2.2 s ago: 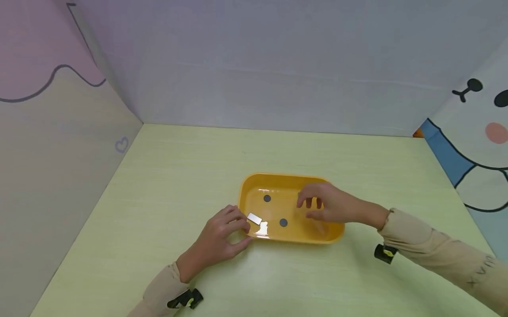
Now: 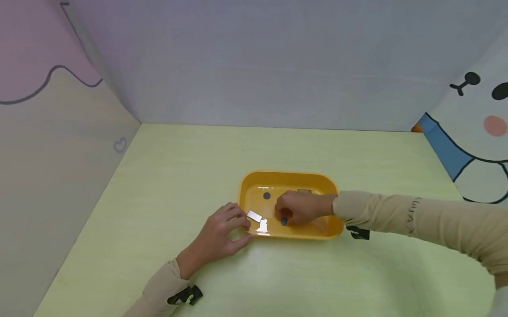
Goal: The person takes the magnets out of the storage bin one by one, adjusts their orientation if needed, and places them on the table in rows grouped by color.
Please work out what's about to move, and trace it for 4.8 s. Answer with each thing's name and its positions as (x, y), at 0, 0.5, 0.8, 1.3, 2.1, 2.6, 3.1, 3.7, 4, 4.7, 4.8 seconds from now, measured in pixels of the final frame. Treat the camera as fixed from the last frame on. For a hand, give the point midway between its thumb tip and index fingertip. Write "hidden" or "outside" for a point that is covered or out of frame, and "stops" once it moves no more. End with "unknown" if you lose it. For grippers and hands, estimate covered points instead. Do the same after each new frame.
dark gray round magnet: (284, 221) (284, 222) (284, 223) (282, 223) (281, 222) (282, 221) (285, 217) (294, 209) (299, 206) (315, 201) (317, 201)
right hand: (282, 223) (282, 223) (283, 223) (281, 224) (279, 225) (279, 224) (283, 221) (292, 213) (298, 210) (314, 205) (316, 204)

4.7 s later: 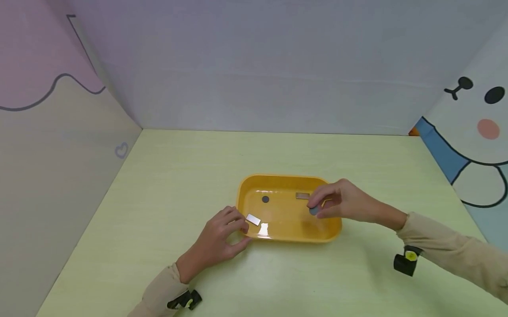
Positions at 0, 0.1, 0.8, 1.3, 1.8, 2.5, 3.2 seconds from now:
dark gray round magnet: (314, 210) (316, 210) (333, 207) (348, 204) (364, 203) (378, 201) (383, 204)
right hand: (313, 213) (315, 212) (332, 208) (347, 205) (363, 202) (376, 201) (380, 204)

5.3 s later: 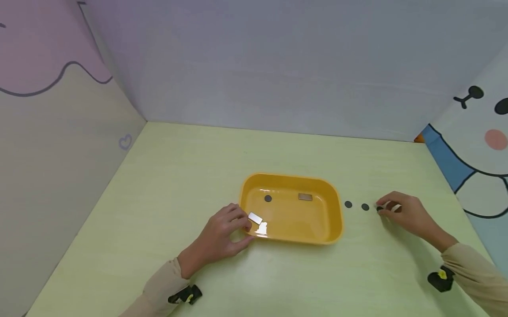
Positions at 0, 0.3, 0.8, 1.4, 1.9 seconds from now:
right hand: (377, 208) (375, 202) (367, 195) (353, 194) (339, 193)

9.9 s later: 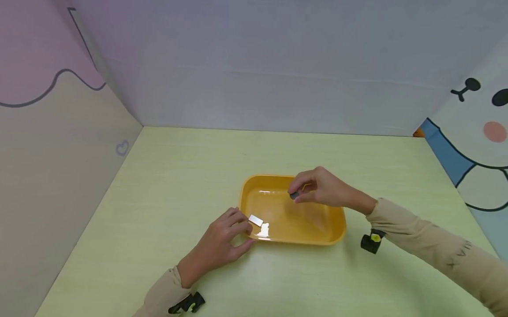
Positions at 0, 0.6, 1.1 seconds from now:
dark gray round magnet: (294, 195) (302, 194) (313, 194)
right hand: (291, 198) (299, 196) (311, 195)

